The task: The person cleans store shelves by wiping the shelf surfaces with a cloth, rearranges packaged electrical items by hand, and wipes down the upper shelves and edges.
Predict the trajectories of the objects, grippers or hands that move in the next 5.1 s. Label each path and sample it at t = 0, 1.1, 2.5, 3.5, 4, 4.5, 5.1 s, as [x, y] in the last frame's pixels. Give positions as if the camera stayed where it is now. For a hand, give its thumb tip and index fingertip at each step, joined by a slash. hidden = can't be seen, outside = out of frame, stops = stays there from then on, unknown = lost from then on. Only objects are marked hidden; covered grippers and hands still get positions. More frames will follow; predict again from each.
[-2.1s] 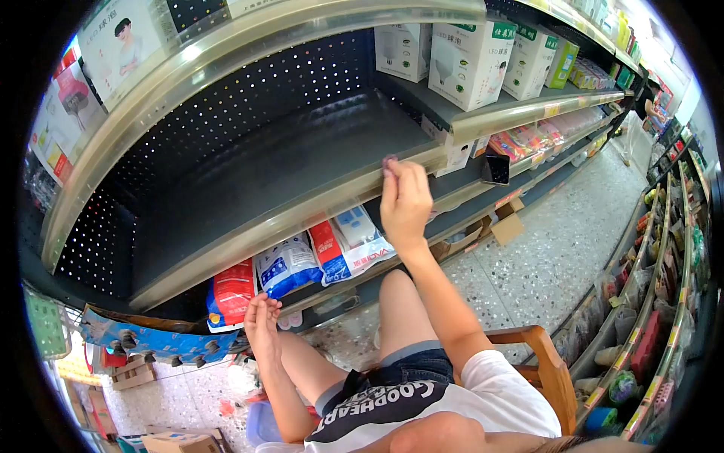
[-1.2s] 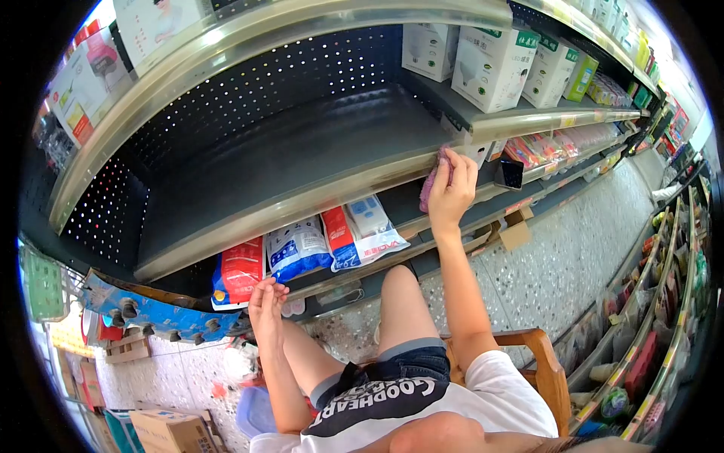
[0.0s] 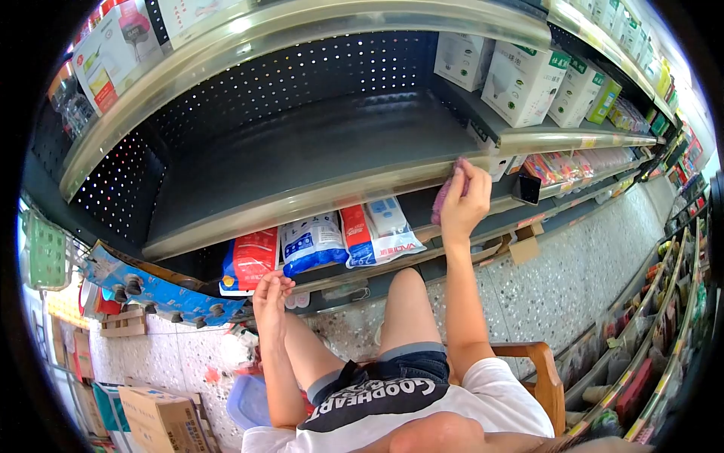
purple cleaning cloth: [443, 195] [369, 178] [354, 196] [290, 194] [371, 210] [328, 196] [277, 213]
left hand: [274, 278]/[279, 272] [272, 288]/[277, 282] [260, 297]/[265, 289] [255, 295]/[260, 288] [249, 297]/[254, 289] [247, 301]/[251, 294] [244, 307]/[249, 300]
right hand: [461, 170]/[463, 163] [374, 189]/[372, 178] [357, 205]/[358, 194] [294, 205]/[292, 197] [379, 185]/[379, 176] [330, 203]/[332, 195] [283, 221]/[280, 214]

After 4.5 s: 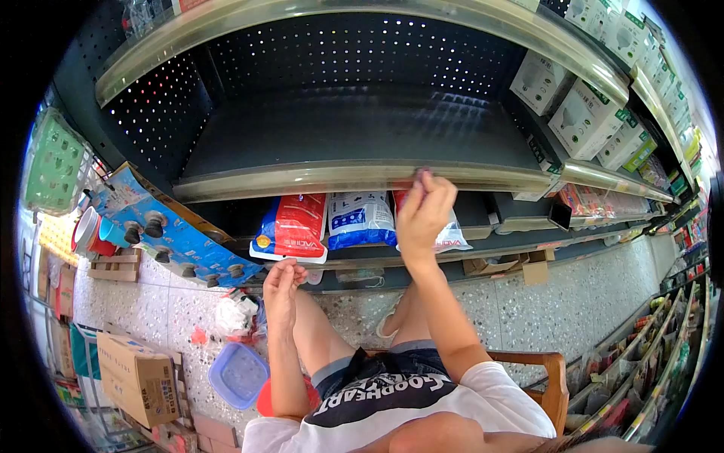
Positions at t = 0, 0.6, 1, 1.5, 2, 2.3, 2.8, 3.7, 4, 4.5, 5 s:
purple cleaning cloth: [421, 176] [365, 179] [440, 201] [375, 164] [353, 170] [418, 172] [397, 180] [406, 178] [419, 176] [320, 164] [344, 173]
left hand: [288, 266]/[293, 260] [285, 272]/[291, 266] [283, 273]/[289, 266] [286, 266]/[293, 261] [286, 273]/[293, 267] [283, 276]/[289, 270] [282, 274]/[288, 269] [277, 286]/[283, 279] [278, 281]/[284, 274] [272, 279]/[278, 273] [272, 287]/[279, 280]
right hand: [419, 182]/[426, 175] [368, 189]/[370, 180] [457, 180]/[459, 171] [376, 173]/[378, 168] [362, 184]/[357, 171] [419, 182]/[420, 173] [395, 187]/[400, 180] [409, 189]/[409, 179] [416, 176]/[418, 166] [320, 174]/[319, 167] [347, 188]/[342, 178]

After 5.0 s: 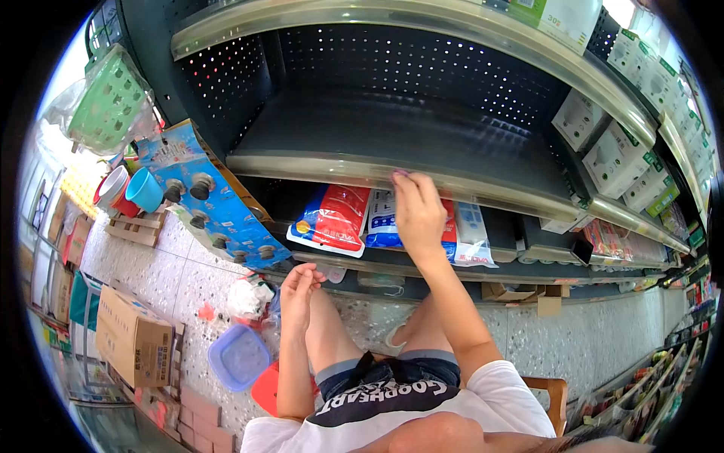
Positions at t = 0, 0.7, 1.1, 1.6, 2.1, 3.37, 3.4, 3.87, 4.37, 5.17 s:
purple cleaning cloth: [402, 173] [396, 184] [348, 177] [412, 186] [375, 161] [378, 184] [372, 182] [313, 173] [346, 181] [306, 152]
left hand: [307, 270]/[314, 266] [301, 270]/[308, 266] [291, 271]/[297, 265] [292, 277]/[298, 272] [293, 271]/[298, 266] [289, 274]/[296, 269] [288, 274]/[295, 269] [278, 279]/[285, 274] unknown
right hand: [401, 188]/[399, 177] [395, 192]/[397, 186] [346, 186]/[347, 181] [416, 192]/[417, 182] [375, 171]/[375, 165] [376, 190]/[378, 184] [371, 189]/[372, 183] [312, 182]/[312, 176] [353, 193]/[350, 185] [308, 162]/[307, 155]

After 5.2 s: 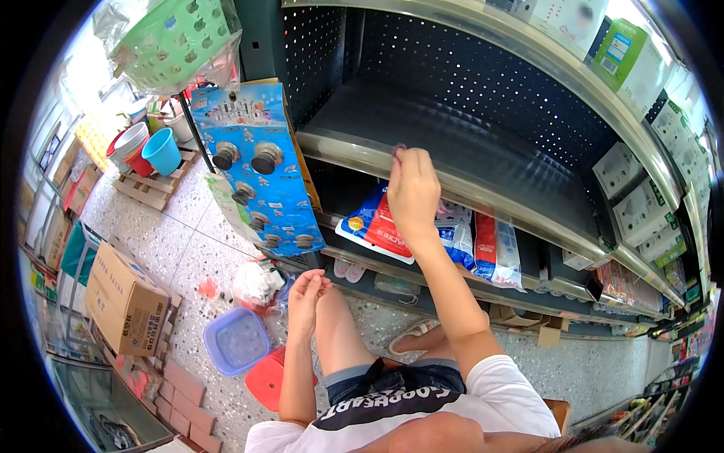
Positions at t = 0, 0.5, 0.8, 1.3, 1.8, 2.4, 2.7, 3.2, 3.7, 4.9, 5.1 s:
purple cleaning cloth: [399, 151] [385, 166] [423, 187] [393, 170] [355, 165] [427, 185] [402, 155] [388, 182] [360, 169] [371, 195] [346, 166]
left hand: [316, 276]/[323, 272] [320, 283]/[327, 278] [320, 285]/[327, 280] [312, 279]/[319, 275] [309, 281]/[316, 277] [311, 279]/[318, 275] [309, 275]/[315, 271] [307, 274]/[313, 270] [304, 288]/[309, 283] [292, 295]/[298, 291] [290, 299]/[295, 295]
right hand: [399, 161]/[400, 154] [393, 183]/[388, 170] [425, 200]/[425, 191] [391, 178]/[393, 175] [357, 180]/[355, 168] [430, 190]/[431, 181] [403, 163]/[403, 157] [342, 151]/[340, 145] [366, 188]/[360, 173] [325, 175]/[323, 165] [351, 179]/[347, 169]

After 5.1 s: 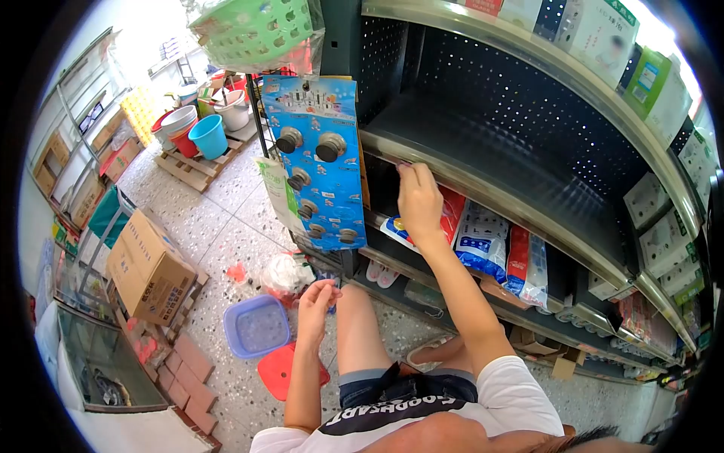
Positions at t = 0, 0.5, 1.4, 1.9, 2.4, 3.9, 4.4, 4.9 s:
purple cleaning cloth: [403, 165] [428, 154] [409, 172] [411, 179] [430, 193] [533, 309] [527, 302] [524, 295]
left hand: [328, 285]/[334, 282] [329, 280]/[335, 278] [336, 275]/[341, 273] [337, 278]/[344, 275] [332, 284]/[338, 281] [501, 291]/[500, 285] [520, 269]/[523, 277] [531, 259]/[536, 259]
right hand: [405, 178]/[403, 168] [426, 159]/[427, 156] [365, 141]/[364, 137] [363, 157]/[364, 156] [383, 173]/[383, 165] [556, 295]/[553, 285] [543, 304]/[542, 294] [531, 316]/[525, 314]

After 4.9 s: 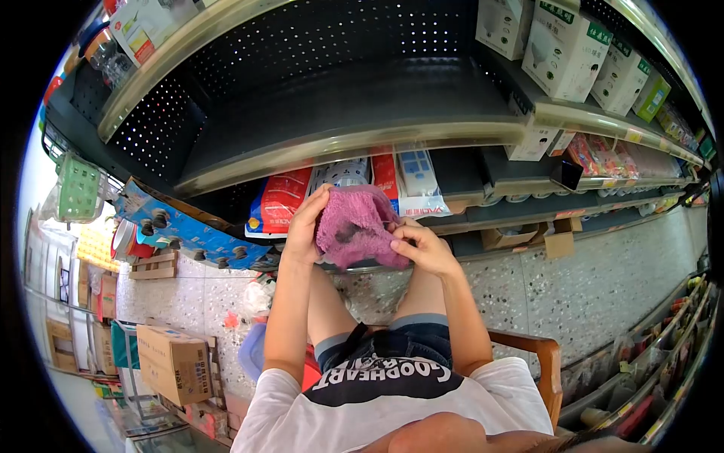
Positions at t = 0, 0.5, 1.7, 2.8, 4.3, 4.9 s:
purple cleaning cloth: [358, 228] [425, 265] [487, 88] [490, 100] [490, 104] [485, 91]
left hand: [325, 193]/[337, 187] [390, 233]/[388, 206] [468, 92]/[502, 99] [471, 99]/[505, 109] [472, 104]/[505, 114] [469, 90]/[503, 99]
right hand: [393, 241]/[392, 240] [413, 239]/[404, 234] [499, 174]/[501, 169] [499, 171]/[499, 166] [513, 155]/[527, 137] [518, 142]/[525, 130]

